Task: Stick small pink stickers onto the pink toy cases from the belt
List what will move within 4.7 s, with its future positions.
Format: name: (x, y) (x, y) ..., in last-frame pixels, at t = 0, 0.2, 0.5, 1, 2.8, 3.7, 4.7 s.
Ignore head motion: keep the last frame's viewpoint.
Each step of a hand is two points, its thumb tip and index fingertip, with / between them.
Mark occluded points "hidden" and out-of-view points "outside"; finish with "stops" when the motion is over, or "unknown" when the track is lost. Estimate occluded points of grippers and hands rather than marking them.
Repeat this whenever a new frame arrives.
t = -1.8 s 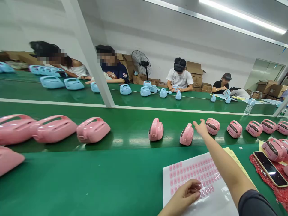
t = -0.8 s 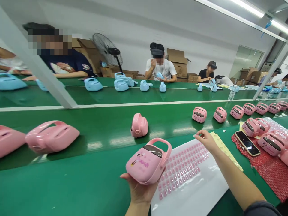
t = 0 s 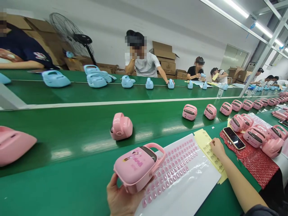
pink toy case with handle: (137, 167) (139, 169) (141, 169) (147, 166) (150, 172) (114, 172) (116, 175)
left hand: (120, 169)/(126, 157) (124, 168)/(128, 156) (128, 171)/(132, 157) (128, 166)/(140, 154) unknown
right hand: (211, 142)/(212, 145) (212, 142)/(212, 146) (211, 142)/(212, 144) (207, 141)/(209, 144) (160, 161)/(164, 162) (145, 155)/(149, 144) (129, 167)/(131, 158)

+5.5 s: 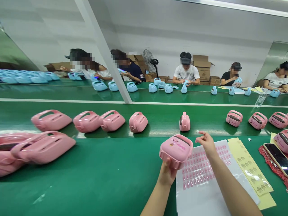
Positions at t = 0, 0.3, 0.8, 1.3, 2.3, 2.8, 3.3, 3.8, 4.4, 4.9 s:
pink toy case with handle: (176, 151) (205, 154) (208, 153) (207, 153) (203, 155) (201, 155) (204, 160) (214, 125) (218, 116) (218, 116)
pink toy case with handle: (184, 122) (184, 122) (184, 122) (184, 122) (184, 122) (184, 122) (184, 122) (184, 122) (184, 122) (181, 151)
left hand: (169, 159)/(168, 142) (202, 171)/(196, 145) (202, 171)/(199, 146) (203, 170)/(199, 146) (201, 170)/(198, 147) (199, 170)/(196, 147) (203, 178)/(199, 151) (204, 173)/(204, 163) (204, 176)/(206, 168) (179, 167)/(186, 149)
right hand: (195, 140)/(198, 134) (205, 146)/(205, 136) (203, 149)/(202, 141) (202, 148)/(205, 143) (200, 150)/(201, 144) (202, 150)/(196, 144) (203, 144)/(203, 134) (218, 124)/(219, 117) (201, 116)/(206, 109) (195, 138)/(196, 133)

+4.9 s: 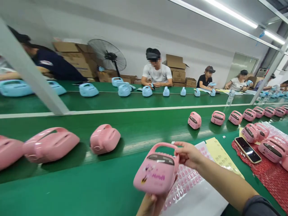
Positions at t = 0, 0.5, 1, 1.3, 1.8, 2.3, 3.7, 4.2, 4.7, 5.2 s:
pink toy case with handle: (156, 171) (161, 175) (167, 176) (172, 174) (173, 174) (172, 175) (131, 179) (133, 182) (134, 182) (128, 183)
left hand: (154, 194)/(163, 164) (141, 182)/(153, 167) (154, 171)/(159, 162) (162, 177)/(163, 161) (165, 174)/(163, 162) (163, 176)/(162, 163) (102, 194)/(129, 164) (108, 193)/(136, 164) (112, 191)/(139, 164) (102, 199)/(125, 170)
right hand: (173, 150)/(175, 143) (221, 150)/(223, 152) (220, 152)/(224, 156) (204, 154)/(206, 157) (178, 168)/(182, 170) (178, 169)/(181, 171) (154, 165)/(160, 151) (146, 169)/(155, 159) (148, 173)/(147, 169) (161, 168)/(161, 148)

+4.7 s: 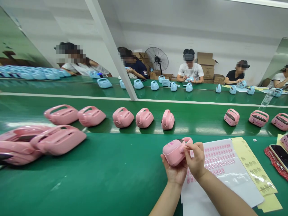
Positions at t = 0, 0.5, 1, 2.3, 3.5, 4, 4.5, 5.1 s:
pink toy case with handle: (176, 152) (172, 151) (181, 152) (209, 158) (209, 163) (209, 130) (216, 119) (216, 119)
left hand: (163, 153)/(177, 141) (159, 155)/(170, 142) (175, 160)/(177, 143) (215, 170)/(207, 146) (212, 175)/(206, 152) (205, 163)/(202, 150) (194, 154)/(192, 146) (199, 163)/(193, 144)
right hand: (185, 148)/(185, 146) (192, 149)/(193, 134) (197, 139)/(202, 134) (212, 151)/(210, 141) (211, 147)/(214, 133) (214, 125)/(217, 117) (222, 121)/(226, 115) (230, 149)/(234, 134)

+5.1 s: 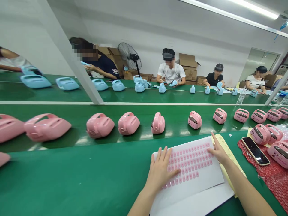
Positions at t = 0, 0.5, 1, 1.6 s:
white sheet of pink stickers: (189, 173) (186, 178) (182, 180) (179, 194)
left hand: (177, 168)/(171, 149) (179, 168)/(178, 148) (149, 167)/(150, 148) (146, 180)/(149, 175)

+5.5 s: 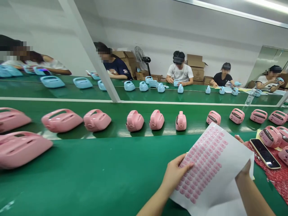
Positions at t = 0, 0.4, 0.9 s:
white sheet of pink stickers: (212, 171) (182, 168) (184, 179)
left hand: (193, 163)/(193, 156) (178, 148)/(176, 150) (184, 159)/(182, 155)
right hand: (242, 138)/(233, 133) (211, 146)/(214, 126) (205, 150)/(206, 140)

